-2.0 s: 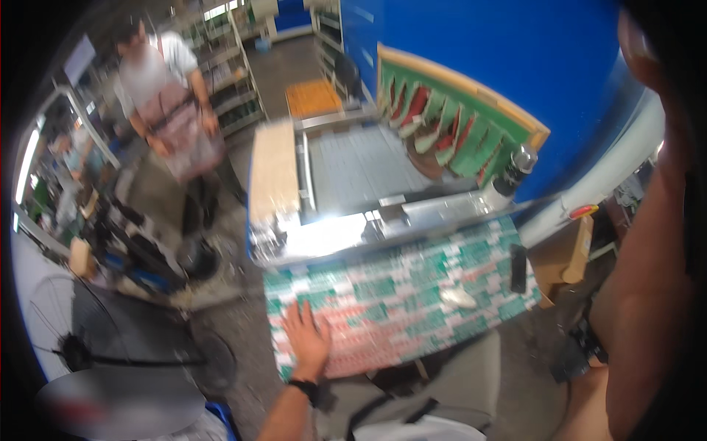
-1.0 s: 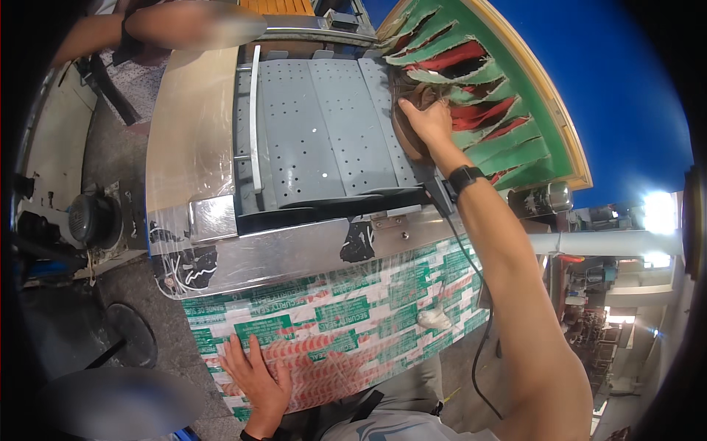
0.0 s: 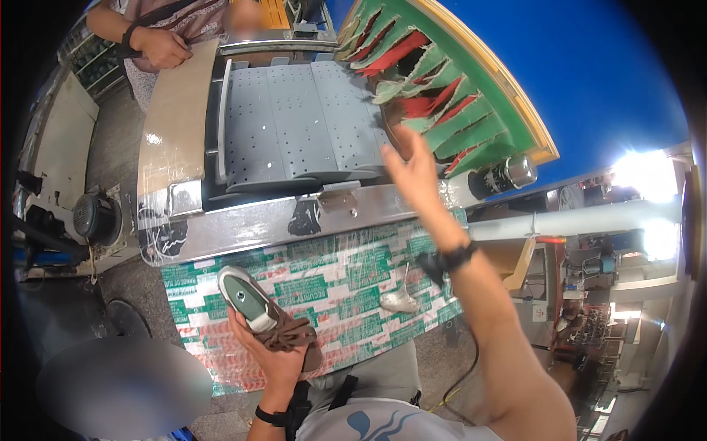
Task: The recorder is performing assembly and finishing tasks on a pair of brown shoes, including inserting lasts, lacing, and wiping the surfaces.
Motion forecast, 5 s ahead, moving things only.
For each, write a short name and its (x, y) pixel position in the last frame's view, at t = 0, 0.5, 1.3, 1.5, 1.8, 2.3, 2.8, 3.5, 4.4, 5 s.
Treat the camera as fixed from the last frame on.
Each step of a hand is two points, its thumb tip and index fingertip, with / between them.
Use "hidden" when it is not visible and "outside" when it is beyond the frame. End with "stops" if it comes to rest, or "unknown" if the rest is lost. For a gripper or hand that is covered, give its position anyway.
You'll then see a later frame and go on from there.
brown low-top shoe with green last: (271, 320) (299, 288) (396, 245) (406, 238) (406, 238) (414, 234) (419, 234) (411, 232) (423, 234) (423, 225)
brown low-top shoe with green last: (395, 119) (414, 122) (419, 229) (395, 196) stops
metal pick tool with white wrapped handle: (399, 301) (399, 301) (399, 301) (459, 231) (462, 234) (463, 235) (465, 235) (427, 251) (489, 234) (443, 236)
left hand: (295, 334)/(229, 315) (320, 313)/(277, 284) (395, 250)/(382, 235) (403, 246)/(402, 242) (407, 234)/(408, 229) (412, 230)/(416, 226) (436, 271)/(434, 267) (412, 230)/(411, 231) (387, 207)/(382, 199) (429, 213)/(423, 197)
right hand: (380, 153)/(395, 137) (407, 112)/(407, 119) (423, 236)/(427, 223) (433, 231)/(436, 221) (437, 238)/(440, 229) (437, 238)/(441, 228) (438, 235)/(442, 226) (434, 251)/(430, 248) (469, 218)/(469, 214) (437, 239)/(435, 224)

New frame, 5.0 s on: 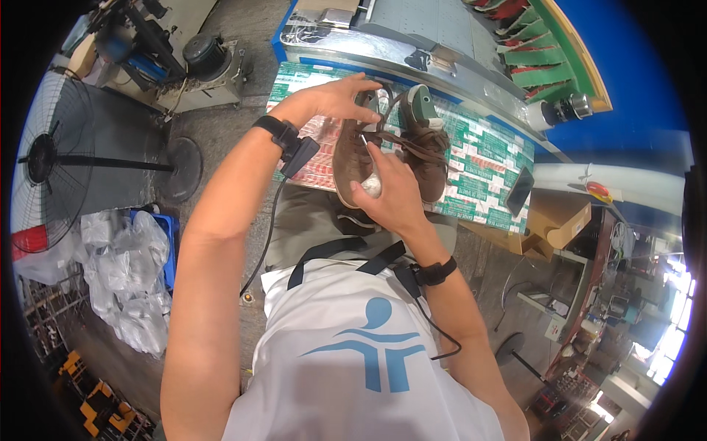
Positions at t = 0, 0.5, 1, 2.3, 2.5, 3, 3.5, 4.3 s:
brown low-top shoe with green last: (355, 149) (434, 157) (441, 172) (440, 164) (452, 164) (518, 172) (526, 173) (518, 83)
metal pick tool with white wrapped handle: (372, 184) (462, 184) (493, 201) (495, 194) (501, 202) (557, 199) (570, 194) (568, 197)
left hand: (370, 121)/(374, 86) (450, 146)/(457, 116) (471, 161)/(483, 142) (459, 145)/(464, 116) (473, 148)/(476, 119) (534, 165)/(529, 141) (534, 175)/(525, 154) (530, 80)/(519, 72)
right hand: (350, 186)/(368, 147) (440, 188)/(444, 164) (484, 206)/(478, 188) (475, 195)/(482, 173) (486, 203)/(491, 183) (541, 197)/(543, 183) (559, 191)/(567, 186) (555, 197)/(566, 189)

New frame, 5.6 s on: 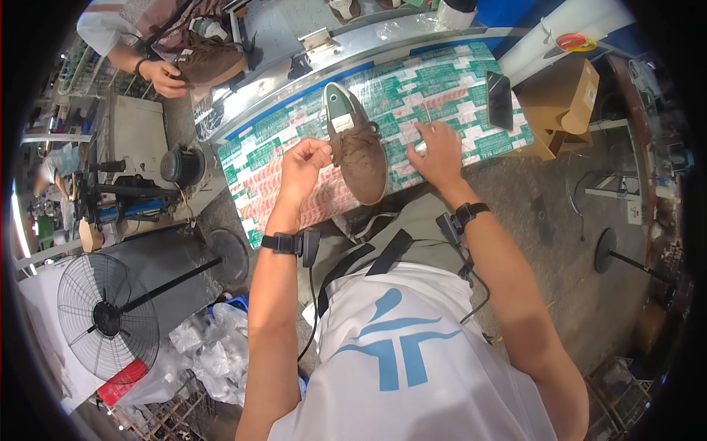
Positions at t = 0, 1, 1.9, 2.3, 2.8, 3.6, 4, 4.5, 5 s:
brown low-top shoe with green last: (356, 143) (378, 128) (390, 114) (404, 106) (410, 102) (430, 88) (451, 60) (434, 80) (444, 79)
metal pick tool with white wrapped handle: (421, 146) (434, 136) (479, 108) stops
left hand: (328, 145)/(329, 148) (356, 141)/(355, 139) (379, 130)/(380, 126) (372, 95)/(377, 103) (397, 96)/(387, 97) (418, 44)/(413, 50) (416, 35)/(411, 26) (499, 178)/(508, 159) (421, 87)/(422, 73)
right hand: (412, 146)/(418, 123) (428, 131)/(434, 112) (394, 110)/(383, 96) (411, 86)/(411, 87) (416, 83)/(416, 82) (445, 39)/(444, 40) (471, 17)/(458, 14) (430, 82)/(428, 73) (477, 174)/(474, 176)

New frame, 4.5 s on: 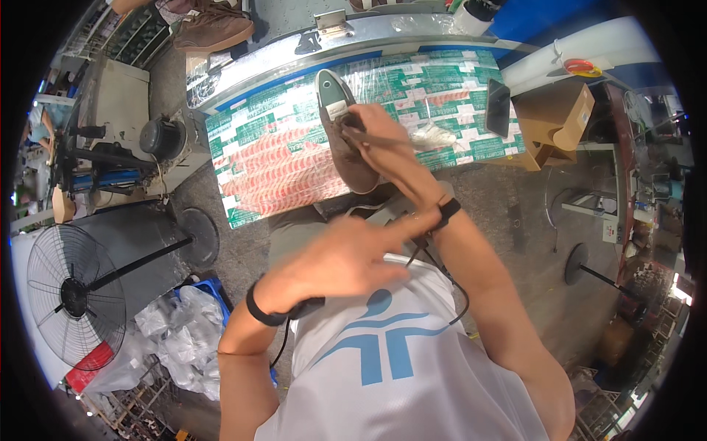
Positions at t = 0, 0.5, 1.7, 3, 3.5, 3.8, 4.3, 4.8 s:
brown low-top shoe with green last: (346, 132) (369, 122) (412, 100) (444, 88) (420, 89) (421, 84) (429, 89) (431, 97)
metal pick tool with white wrapped handle: (432, 136) (432, 136) (488, 124) (569, 101) (437, 129) (429, 128) (433, 164) (436, 179)
left hand: (393, 257)/(410, 236) (347, 126)/(349, 111) (391, 90)/(390, 87) (368, 51)/(367, 53) (411, 76)/(408, 51) (416, 74)/(411, 52) (422, 75)/(419, 53) (435, 95)/(438, 85)
right hand: (353, 125)/(353, 113) (383, 238)/(382, 237) (477, 130)/(479, 115) (553, 79)/(559, 76) (445, 122)/(443, 97) (431, 124)/(436, 87) (443, 162)/(430, 130) (445, 174)/(440, 139)

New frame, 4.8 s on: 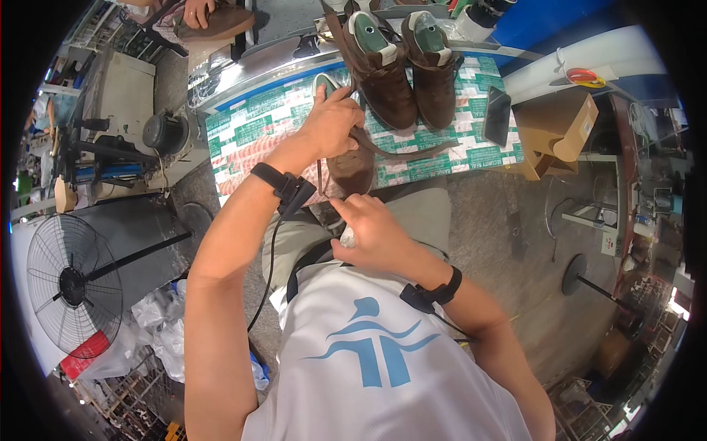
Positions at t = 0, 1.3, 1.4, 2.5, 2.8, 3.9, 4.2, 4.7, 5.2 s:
brown low-top shoe with green last: (346, 143) (348, 135) (350, 137) (361, 128) (366, 130) (366, 129) stops
metal pick tool with white wrapped handle: (348, 235) (418, 197) (425, 202) (383, 158) (404, 169) (400, 178) (412, 193) (373, 170) (389, 186)
left hand: (351, 140)/(356, 127) (336, 120)/(339, 90) (338, 120)/(341, 89) (351, 114)/(359, 85) (353, 114)/(360, 86) (352, 112)/(361, 83) (349, 112)/(363, 82) (343, 116)/(367, 83) (349, 115)/(344, 71)
right hand: (339, 241)/(337, 200) (403, 198)/(410, 164) (410, 204)/(416, 171) (371, 160)/(379, 122) (392, 175)/(398, 136) (390, 183)/(395, 143) (400, 194)/(409, 148) (363, 172)/(367, 130) (378, 194)/(377, 158)

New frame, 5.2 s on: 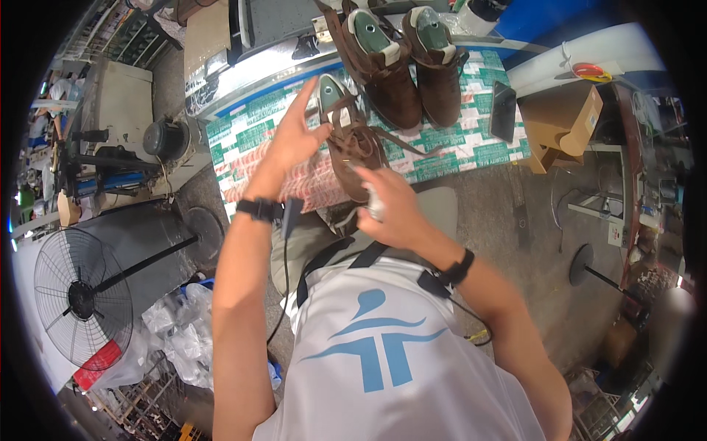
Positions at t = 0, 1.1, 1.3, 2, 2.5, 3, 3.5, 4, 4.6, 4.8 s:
brown low-top shoe with green last: (350, 139) (222, 49) (206, 46) (212, 35) (212, 35) (212, 35) (212, 35) hidden hidden hidden
metal pick tool with white wrapped handle: (374, 204) (409, 198) (405, 200) (461, 100) (449, 119) (382, 179) (366, 167) (388, 171) (376, 178) (401, 176)
brown high-top shoe with green last: (382, 68) (382, 68) (382, 68) (386, 61) (330, 161) (332, 157) (335, 151) (351, 165) (342, 164) (348, 162)
brown high-top shoe with green last: (435, 66) (435, 66) (435, 66) (439, 55) (430, 98) (431, 112) stops
left hand: (332, 128)/(324, 82) (210, 46)/(212, 47) (189, 33)/(191, 42) (416, 80)/(352, 54) (347, 163)/(301, 146) (326, 156)/(316, 164) (328, 169)/(319, 171) (323, 163)/(320, 156) (211, 100)/(202, 99) (310, 134)/(291, 120)
right hand: (363, 212)/(361, 175) (399, 199)/(404, 172) (396, 199)/(401, 171) (438, 99)/(471, 74) (430, 117)/(451, 106) (364, 183)/(378, 152) (343, 179)/(363, 156) (363, 179)/(382, 154) (356, 181)/(374, 160) (379, 175)/(394, 158)

